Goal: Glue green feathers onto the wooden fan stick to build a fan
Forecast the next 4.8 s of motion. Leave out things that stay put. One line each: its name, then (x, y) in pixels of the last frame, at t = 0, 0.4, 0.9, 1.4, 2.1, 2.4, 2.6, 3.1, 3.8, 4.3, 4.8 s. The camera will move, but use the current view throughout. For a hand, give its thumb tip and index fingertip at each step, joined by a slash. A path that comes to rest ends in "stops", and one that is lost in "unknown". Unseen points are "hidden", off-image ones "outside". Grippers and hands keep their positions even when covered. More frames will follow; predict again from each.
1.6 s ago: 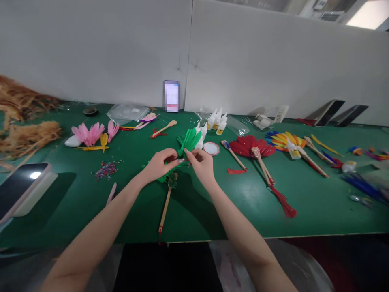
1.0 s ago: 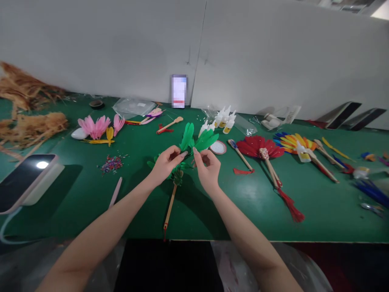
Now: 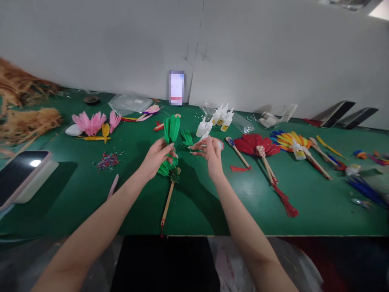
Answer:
bunch of green feathers: (172, 130) (175, 127) (177, 124) (183, 127) (194, 137) (191, 135) (191, 134) (182, 129) (158, 136) stops
left hand: (177, 145)/(172, 143) (179, 144)/(180, 142) (176, 140)/(175, 141) (181, 138)/(181, 140) (188, 147)/(188, 155) (184, 144)/(185, 154) (185, 145)/(184, 155) (178, 141)/(181, 150) (155, 133)/(152, 130) (187, 150)/(186, 158) (186, 149)/(187, 156)
right hand: (209, 138)/(204, 142) (208, 141)/(200, 145) (206, 139)/(200, 145) (205, 139)/(203, 144) (193, 145)/(195, 157) (192, 147)/(192, 158) (191, 147)/(191, 152) (190, 149)/(187, 149) (195, 145)/(192, 147) stops

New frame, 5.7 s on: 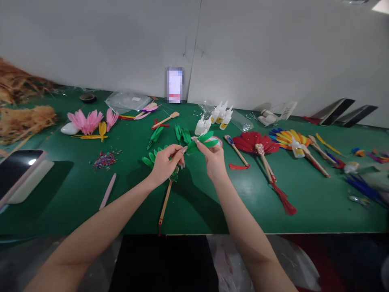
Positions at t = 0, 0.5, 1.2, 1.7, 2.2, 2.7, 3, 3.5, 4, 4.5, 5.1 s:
right hand: (197, 143)/(196, 140) (202, 141)/(203, 143) (199, 144)/(199, 142) (206, 138)/(204, 145) (198, 145)/(198, 143) (198, 143)/(199, 144) (196, 146)/(198, 142) (200, 143)/(200, 144) (196, 145)/(198, 143) (202, 142)/(205, 145) (205, 141)/(207, 144)

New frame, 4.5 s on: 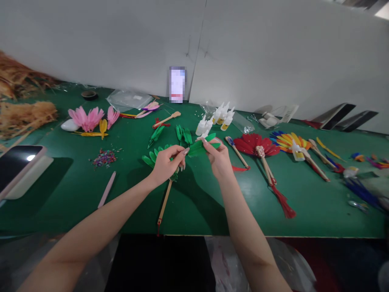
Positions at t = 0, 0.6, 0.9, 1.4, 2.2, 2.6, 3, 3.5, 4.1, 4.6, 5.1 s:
single green feather: (203, 141) (202, 141) (204, 140) (205, 141) (200, 122) (213, 103) (208, 109) (192, 122) (190, 125) (188, 127) (192, 126)
single green feather: (206, 148) (205, 148) (207, 147) (208, 147) (206, 130) (217, 113) (212, 119) (199, 126) (196, 133) (191, 130) (196, 130)
left hand: (189, 151)/(187, 158) (189, 151)/(188, 157) (189, 151)/(187, 158) (189, 152)/(189, 158) (182, 141)/(189, 135) (185, 125)/(197, 114) (196, 133)/(204, 143) (181, 140)/(205, 119) (184, 138)/(187, 149) (181, 138)/(189, 143) (181, 141)/(195, 140)
right hand: (203, 142)/(206, 145) (206, 141)/(208, 144) (197, 145)/(200, 142) (200, 143)/(200, 142) (226, 135)/(225, 126) (219, 104)/(235, 68) (214, 115)/(212, 79) (209, 132)/(190, 112) (207, 134)/(191, 120) (202, 134)/(187, 126) (204, 129)/(190, 122)

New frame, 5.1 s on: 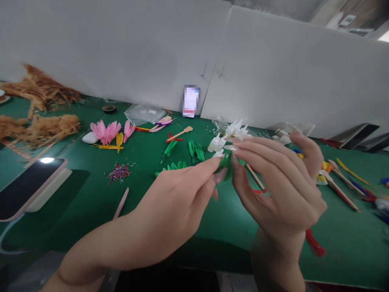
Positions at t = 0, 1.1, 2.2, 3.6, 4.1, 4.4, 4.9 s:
single green feather: (224, 160) (225, 136) (161, 114) (207, 182) stops
single green feather: (229, 165) (243, 151) (299, 176) (263, 135) (269, 149) (266, 147) (271, 148)
left hand: (213, 177)/(225, 173) (223, 155)/(220, 159) (170, 111)/(171, 124) (221, 160)/(212, 180) (223, 169)/(217, 187) stops
right hand: (236, 163)/(224, 159) (233, 176)/(234, 169) (281, 163)/(261, 187) (227, 153)/(223, 173) (327, 123)/(300, 134) (241, 177)/(238, 171) (278, 138)/(259, 149)

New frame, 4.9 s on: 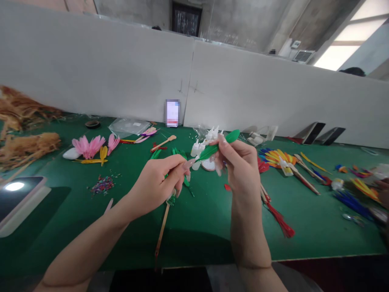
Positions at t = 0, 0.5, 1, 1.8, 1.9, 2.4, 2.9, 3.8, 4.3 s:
single green feather: (218, 145) (220, 143) (224, 146) (223, 148) (222, 148) (220, 170) (218, 168) (221, 172) (220, 178)
left hand: (187, 164)/(185, 180) (184, 162)/(183, 178) (187, 166)/(184, 182) (188, 163)/(183, 181) (187, 161)/(183, 180) (179, 158)/(173, 178) (183, 163)/(175, 175) (173, 151)/(181, 171) (184, 172)/(179, 182)
right hand: (219, 137)/(211, 147) (211, 155)/(214, 159) (214, 152)/(215, 155) (218, 149)/(214, 171) (211, 147)/(212, 170) (200, 160)/(197, 183) (204, 156)/(198, 182) (206, 157)/(200, 182) (193, 172)/(191, 185)

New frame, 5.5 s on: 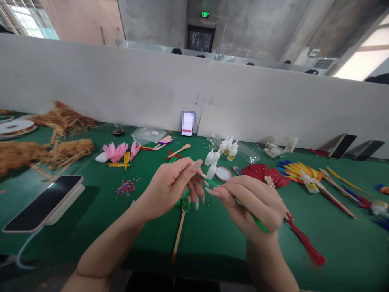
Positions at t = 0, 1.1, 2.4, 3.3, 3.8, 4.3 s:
single green feather: (238, 204) (238, 193) (235, 197) (235, 189) (235, 195) (235, 197)
right hand: (214, 186)/(222, 199) (219, 179)/(221, 198) (214, 184)/(216, 197) (216, 176)/(218, 200) (217, 181)/(221, 204) (215, 182)/(218, 203)

